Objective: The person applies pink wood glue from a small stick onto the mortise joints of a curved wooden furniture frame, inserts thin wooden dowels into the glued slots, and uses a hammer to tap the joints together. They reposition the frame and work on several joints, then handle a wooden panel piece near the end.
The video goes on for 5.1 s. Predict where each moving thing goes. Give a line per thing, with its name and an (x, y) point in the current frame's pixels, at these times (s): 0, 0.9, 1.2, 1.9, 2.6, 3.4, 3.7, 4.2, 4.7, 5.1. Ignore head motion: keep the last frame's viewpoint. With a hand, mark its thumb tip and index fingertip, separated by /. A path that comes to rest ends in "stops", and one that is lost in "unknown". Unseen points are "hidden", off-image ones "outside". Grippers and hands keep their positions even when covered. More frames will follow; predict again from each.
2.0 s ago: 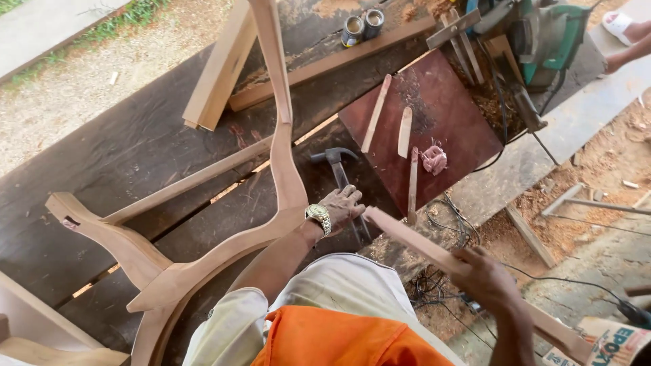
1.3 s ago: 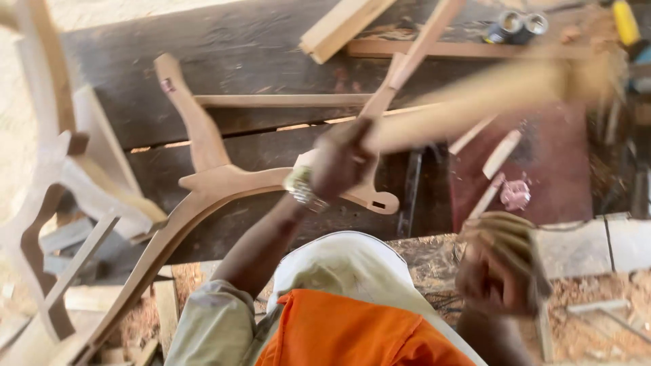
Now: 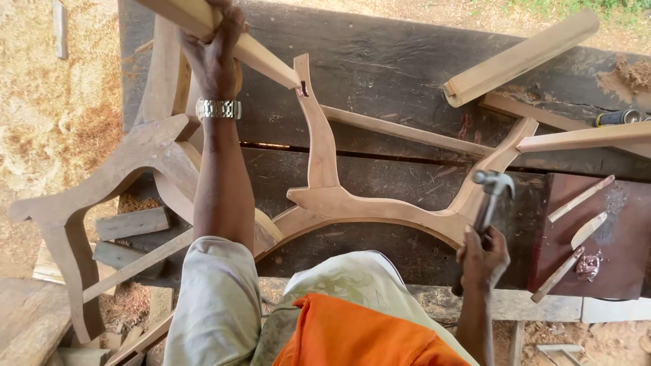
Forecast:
straight wooden rail with tenon ends: (209, 22) (232, 30) (229, 31) (256, 26) (212, 35) (248, 38) (299, 36) (333, 23) (336, 16) (323, 20)
claw hammer: (483, 219) (425, 212) (425, 209) (429, 208) (428, 208) (430, 207) (433, 202) (428, 196) stops
left hand: (236, 14)/(230, 14) (259, 20)/(254, 22) (261, 24)/(258, 29) (279, 17)/(274, 20) (245, 40)/(245, 33) (281, 36)/(275, 34) (326, 42)/(316, 28) (352, 42)/(338, 15) (352, 38)/(336, 10) (343, 29)/(330, 10)
right hand: (469, 228)/(477, 226) (415, 229)/(426, 219) (416, 228)/(428, 218) (419, 227)/(430, 217) (420, 227)/(431, 218) (422, 227)/(434, 216) (424, 223)/(437, 212) (421, 217)/(432, 206) stops

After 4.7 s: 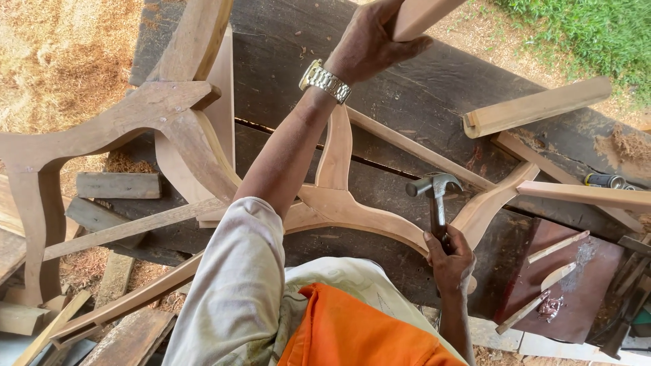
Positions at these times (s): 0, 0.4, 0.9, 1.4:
straight wooden rail with tenon ends: (417, 18) (399, 17) (391, 21) (397, 25)
left hand: (426, 46)/(418, 11) (418, 33)/(410, 9) (405, 36)/(400, 19) (409, 42)/(402, 14)

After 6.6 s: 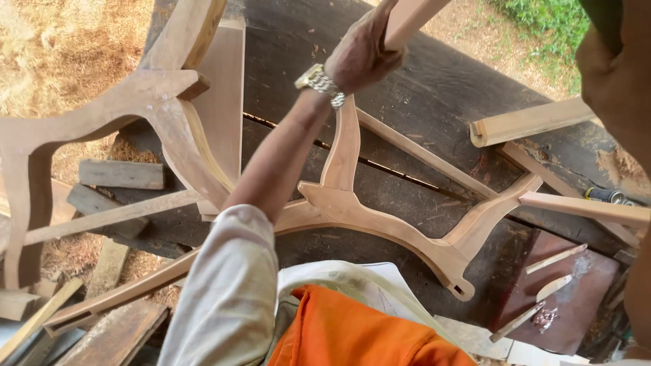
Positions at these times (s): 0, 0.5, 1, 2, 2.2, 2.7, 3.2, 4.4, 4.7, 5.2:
straight wooden rail with tenon ends: (409, 20) (358, 64) stops
claw hammer: hidden hidden hidden (344, 241) (346, 242) (353, 249) (344, 260) (333, 262) stops
curved wooden chair side frame: (148, 97) (131, 81) (130, 115) (159, 31) (173, 18) (199, 26) (194, 46) (194, 46) (177, 41) (172, 56)
flat wooden panel with a curved edge: (216, 122) (216, 122) (216, 122) (216, 122) (216, 122) (216, 122) (216, 122) (216, 122) (130, 164) (147, 180)
left hand: (404, 45)/outside (193, 118)/(133, 105) (177, 160)/(139, 135) (204, 102)/(184, 73) (214, 89)/(197, 61) (226, 103)/(208, 74) (203, 215)/(192, 199) (160, 198)/(139, 199) (165, 191)/(132, 192) (164, 176)/(120, 171)

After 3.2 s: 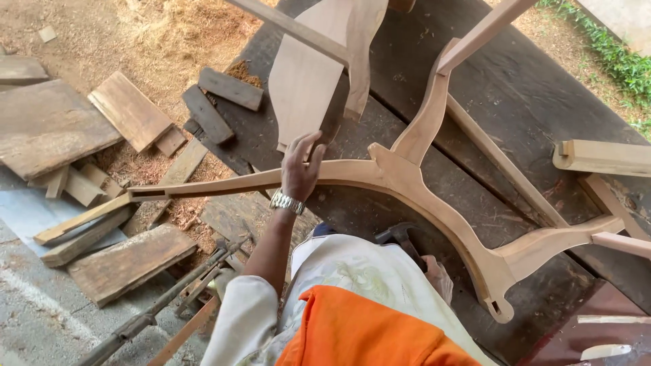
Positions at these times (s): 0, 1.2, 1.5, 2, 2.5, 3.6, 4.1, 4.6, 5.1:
curved wooden chair side frame: (361, 20) (361, 20) (335, 8) (336, 14) (334, 12) outside stops
flat wooden panel with a curved edge: (307, 76) (307, 76) (282, 96) (288, 117) (279, 119) (300, 194) outside outside outside
left hand: (326, 148)/(320, 132) (273, 135)/(252, 132) (277, 131)/(246, 126) (282, 117)/(246, 103) (279, 115)/(271, 110) (226, 223)/(242, 187) (412, 361)/(453, 358) outside outside
right hand: (410, 267)/(429, 254) (346, 119)/(375, 106) (310, 80)/(350, 73) (320, 63)/(331, 74) (322, 47)/(332, 60) (364, 188)/(364, 178) outside/(427, 357) outside outside

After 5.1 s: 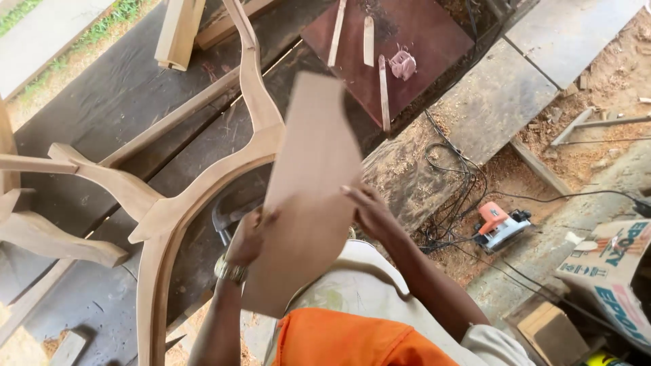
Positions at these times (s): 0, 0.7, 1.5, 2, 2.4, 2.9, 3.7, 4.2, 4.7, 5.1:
flat wooden panel with a curved edge: (307, 193) (208, 115) (219, 75) (254, 35) stops
black power cord with plug: (470, 51) (470, 51) (470, 51) (470, 51) (470, 56) (424, 72) (441, 76) (436, 113) (477, 134) (452, 192)
left hand: (267, 221)/(279, 209) (204, 147)/(212, 170) (211, 117)/(211, 138) (402, 67)/(396, 75) (455, 49)/(451, 59) (436, 103)/(415, 82) (437, 51)/(443, 54) outside (479, 182)/(477, 186) (520, 162)/(532, 161)
right hand: (345, 193)/(340, 198) (408, 182)/(403, 194) (470, 100)/(467, 102) (479, 7)/(475, 9) (466, 61)/(470, 58) (407, 289)/(401, 293) (430, 99)/(417, 108) (395, 309)/(394, 312) (448, 224)/(445, 227) (445, 245)/(447, 242)

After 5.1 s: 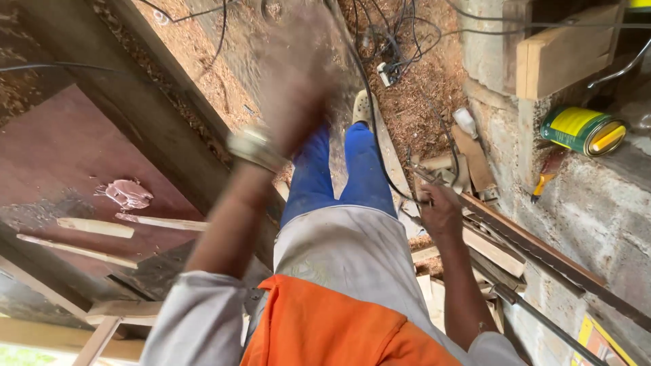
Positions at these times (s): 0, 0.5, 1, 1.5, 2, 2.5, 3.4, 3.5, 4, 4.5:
black power cord with plug: (374, 127) (298, 79) (327, 129) (318, 147) (362, 153) (364, 149) (365, 150) (365, 155) (299, 150) (299, 150)
left hand: (365, 127)/(376, 92) (361, 235)/(358, 231) (386, 181)/(377, 163) (359, 168)/(359, 174) (406, 184)/(420, 178) (413, 184)/(424, 181) (420, 173)/(427, 168) (427, 171)/(429, 141) (378, 229)/(371, 214) (345, 324)/(345, 295)
right hand: (423, 196)/(423, 189) (401, 137)/(397, 143) (414, 136)/(408, 136) (557, 59)/(543, 69) (516, 60)/(510, 57) (511, 62)/(507, 55) (508, 43)/(510, 37) (503, 54)/(519, 34) (404, 162)/(402, 165) (351, 240)/(356, 226)

